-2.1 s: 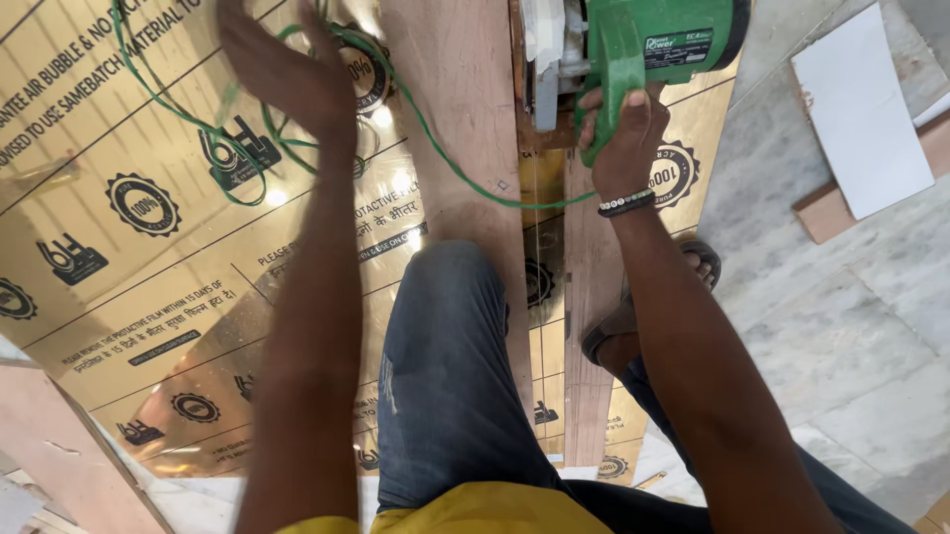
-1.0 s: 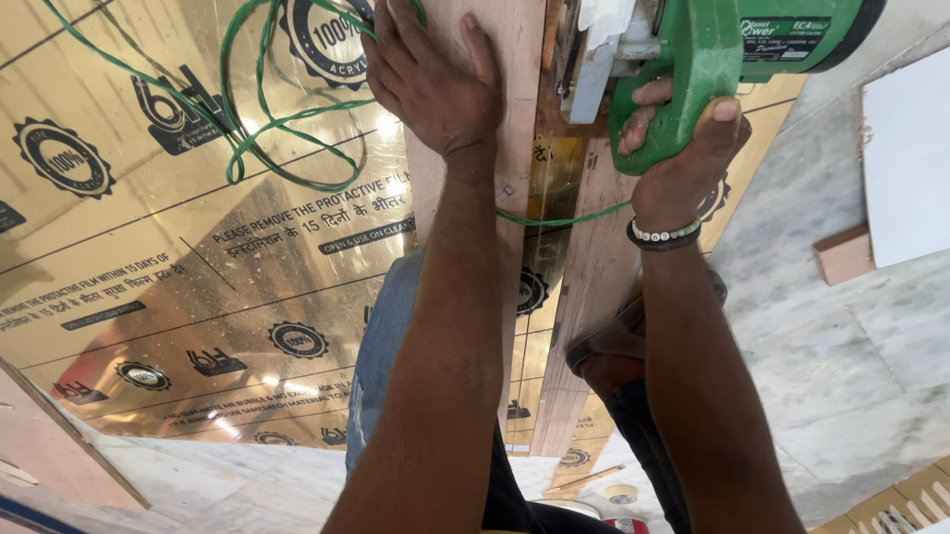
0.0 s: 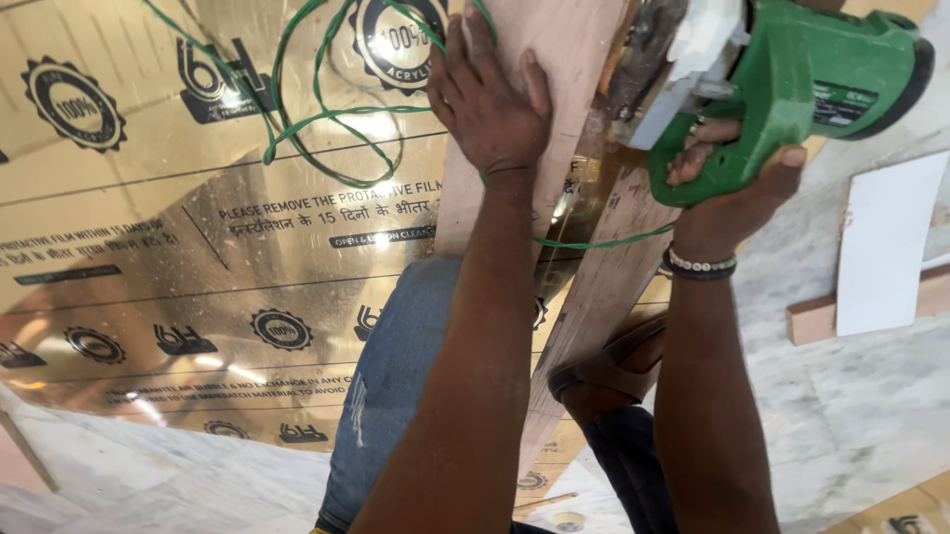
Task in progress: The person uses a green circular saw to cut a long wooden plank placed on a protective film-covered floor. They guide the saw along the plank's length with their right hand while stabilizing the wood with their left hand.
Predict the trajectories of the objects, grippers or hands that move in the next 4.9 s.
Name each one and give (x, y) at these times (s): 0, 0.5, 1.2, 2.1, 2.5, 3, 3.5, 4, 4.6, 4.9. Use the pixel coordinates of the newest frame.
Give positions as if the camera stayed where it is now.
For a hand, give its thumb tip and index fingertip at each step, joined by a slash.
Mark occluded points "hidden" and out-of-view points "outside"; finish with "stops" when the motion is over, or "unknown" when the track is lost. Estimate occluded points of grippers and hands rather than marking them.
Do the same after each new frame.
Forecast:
green circular saw: (764, 82) (760, 52) (755, 26) (767, 4) outside outside outside outside outside outside
green power cord: (338, 111) (321, 113) (317, 113) (319, 114) (318, 115) (320, 114) (320, 113) (321, 105) (323, 90) (339, 80)
right hand: (815, 165)/(723, 134) (828, 153)/(717, 136) (849, 134)/(736, 120) (869, 106)/(747, 98) (877, 94)/(750, 82) (900, 68)/(757, 79) (919, 49)/(768, 65) (918, 39)/(792, 25) (923, 10)/(790, 13) outside/(784, 0)

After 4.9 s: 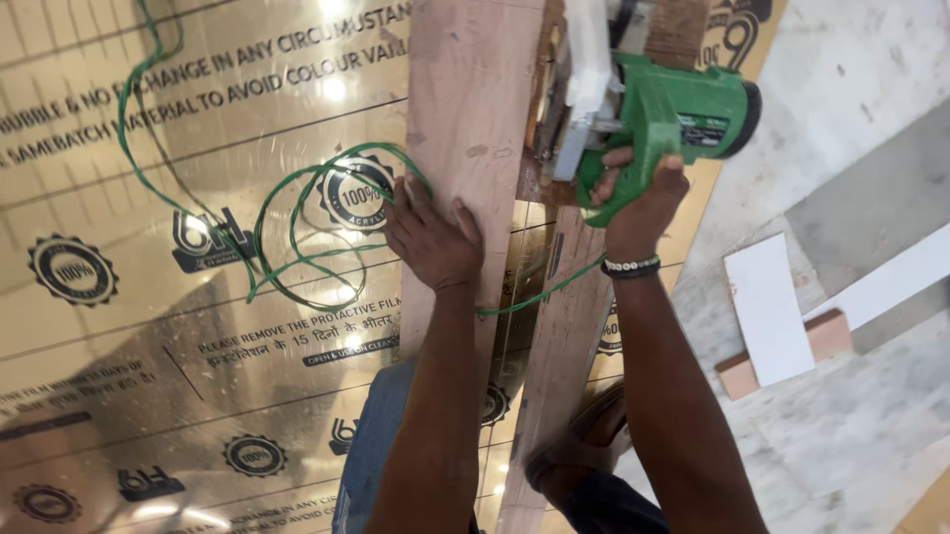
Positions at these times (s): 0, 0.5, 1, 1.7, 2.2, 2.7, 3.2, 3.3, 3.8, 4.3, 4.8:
green circular saw: (638, 104) (652, 96) (658, 92) (664, 75) (669, 61) (674, 43) (682, 17) (682, 10) outside outside outside
green power cord: (312, 237) (322, 236) (318, 233) (319, 233) (319, 232) (325, 228) (288, 35) (281, 12) outside outside outside
left hand: (455, 200)/(407, 177) (462, 201)/(412, 176) (461, 200)/(411, 174) (462, 202)/(413, 176) (462, 201)/(413, 175) (468, 198)/(417, 168) (480, 36)/outside (483, 29)/outside (490, 6)/outside outside (495, 4)/outside
right hand: (687, 157)/(617, 165) (695, 139)/(616, 151) (699, 122)/(620, 138) (707, 101)/(624, 120) (711, 81)/(628, 102) (714, 66)/(631, 91) (724, 46)/(634, 74) (725, 40)/(634, 71) (727, 23)/(634, 63) outside/(626, 59) (715, 3)/(631, 54)

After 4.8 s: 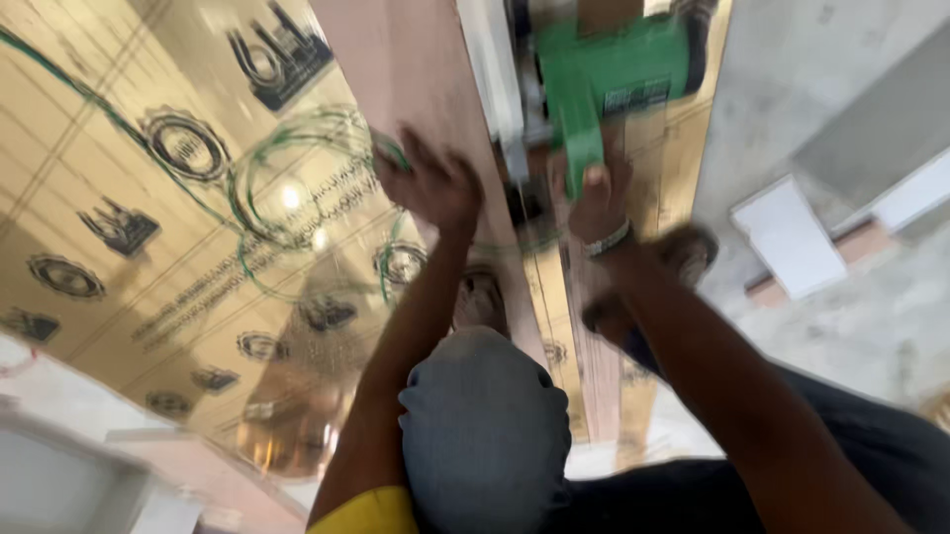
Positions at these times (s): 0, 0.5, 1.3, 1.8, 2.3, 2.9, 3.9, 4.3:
green circular saw: (582, 77) (573, 80) (579, 32) (565, 17) (564, 3) outside outside outside
green power cord: (289, 193) (292, 223) (270, 229) stops
left hand: (440, 155)/(395, 135) (461, 197)/(397, 150) (657, 172)/(629, 122) (634, 149)/(601, 132) (632, 141)/(598, 120) (631, 123)/(605, 95) (629, 96)/(600, 73) (628, 78)/(605, 51)
right hand: (597, 178)/(558, 172) (601, 156)/(554, 148) (548, 109)/(556, 107) (583, 72)/(596, 56) (566, 67)/(593, 46) (559, 60)/(593, 30) (559, 42)/(586, 10) (557, 39)/(584, 2)

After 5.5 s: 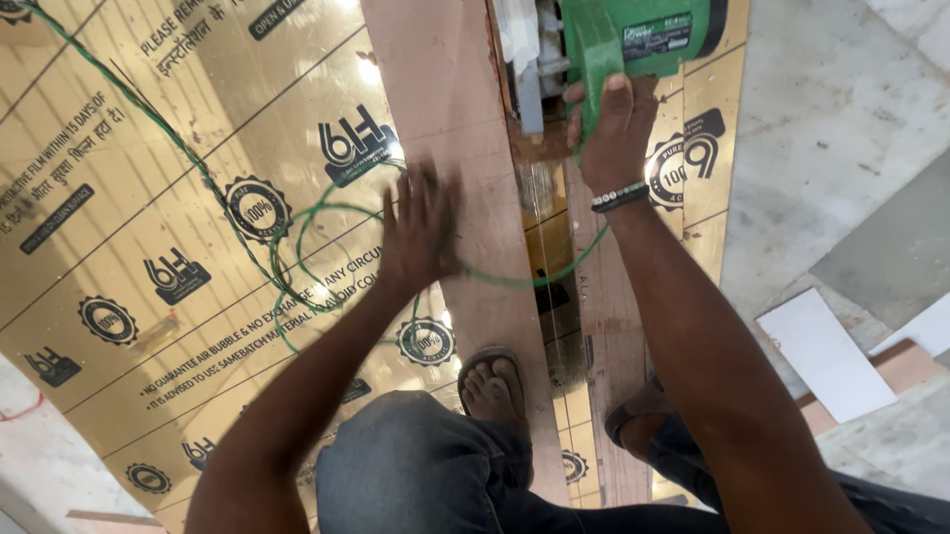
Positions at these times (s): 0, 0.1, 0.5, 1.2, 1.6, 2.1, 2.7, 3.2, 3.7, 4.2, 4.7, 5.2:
green circular saw: (601, 37) (600, 34) (600, 20) (575, 14) outside outside outside outside outside outside outside outside
green power cord: (319, 260) (316, 219) (395, 164) (288, 172) (270, 168) (273, 169) (286, 150) (259, 118) (274, 94) (284, 105) (253, 42) (248, 34)
left hand: (462, 278)/(445, 179) (457, 232)/(426, 119) (430, 120)/outside (425, 119)/outside (423, 118)/outside (425, 111)/outside (294, 71)/(301, 70) (410, 171)/(405, 119) (52, 65)/(55, 58) (397, 122)/(395, 147) (367, 1)/(342, 8) (411, 5)/outside
right hand: (622, 74)/(577, 100) (623, 68)/(576, 97) (623, 58)/(571, 91) (620, 46)/(569, 83) (616, 39)/(568, 77) (620, 10)/(570, 60) (614, 1)/(565, 53) outside/(565, 46) outside/(566, 45) outside/(567, 35) outside/(568, 19) outside/(565, 8)

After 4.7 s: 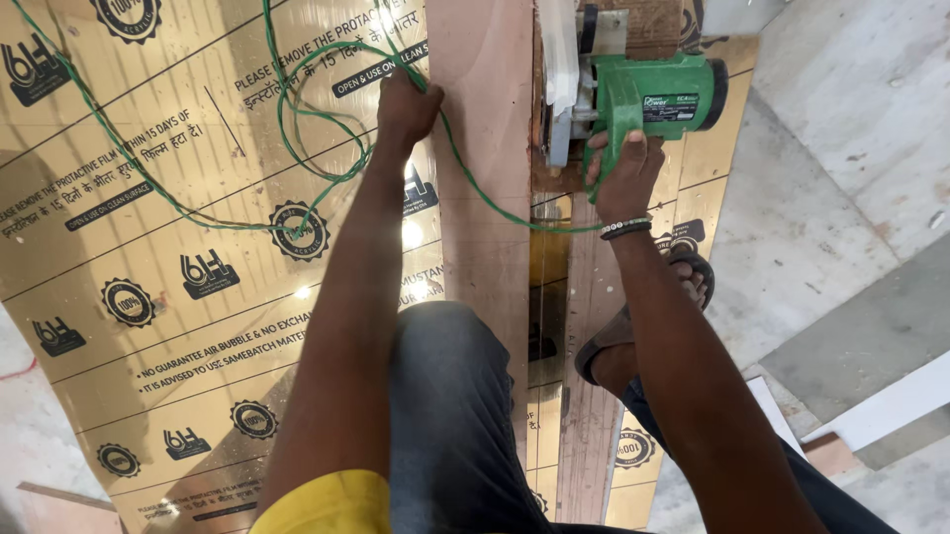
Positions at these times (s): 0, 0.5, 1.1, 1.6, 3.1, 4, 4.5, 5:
green circular saw: (626, 96) (628, 80) (623, 67) (628, 71) (619, 86) (627, 53) (629, 48) (628, 42)
green power cord: (334, 96) (334, 98) (336, 108) (336, 167) stops
left hand: (437, 85)/(415, 85) (474, 98)/(427, 79) (472, 92)/(423, 77) (471, 165)/(446, 143) (591, 225)/(574, 217) (714, 117)/(693, 96) (713, 103)/(694, 93) (717, 85)/(696, 84)
right hand: (643, 123)/(599, 146) (643, 112)/(597, 136) (645, 107)/(595, 132) (647, 104)/(597, 130) (643, 91)/(596, 115) (665, 111)/(632, 112) (672, 111)/(640, 112) (669, 104)/(639, 104)

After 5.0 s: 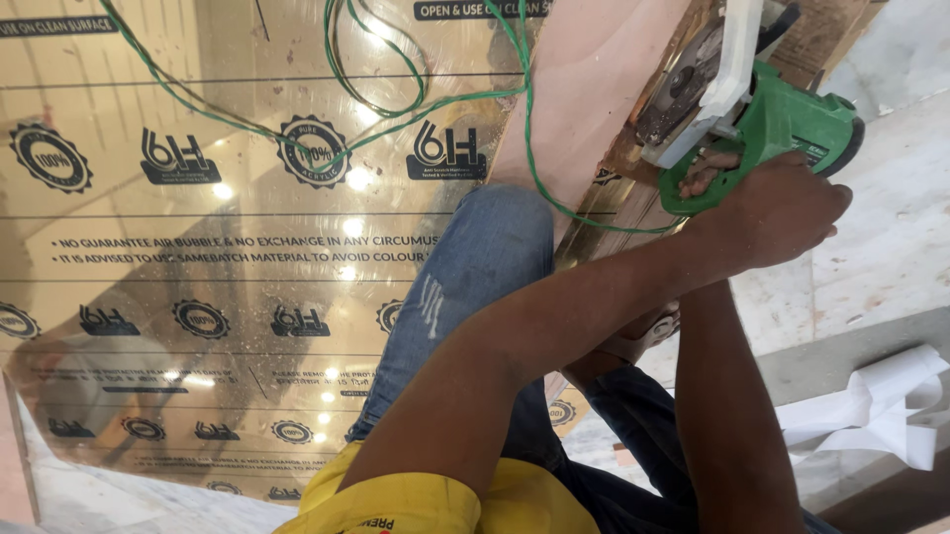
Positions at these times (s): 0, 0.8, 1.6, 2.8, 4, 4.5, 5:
green circular saw: (757, 119) (768, 107) (783, 102) (824, 96) (851, 40) (848, 33) (857, 18)
left hand: (831, 229)/(814, 218) (841, 231)/(828, 207) (853, 221)/(836, 199) outside outside outside outside
right hand: (749, 180)/(721, 165) (739, 173)/(713, 156) (753, 164)/(716, 149) (826, 155)/(741, 138) (860, 118)/(763, 105) (862, 106)/(770, 98) (873, 96)/(779, 87)

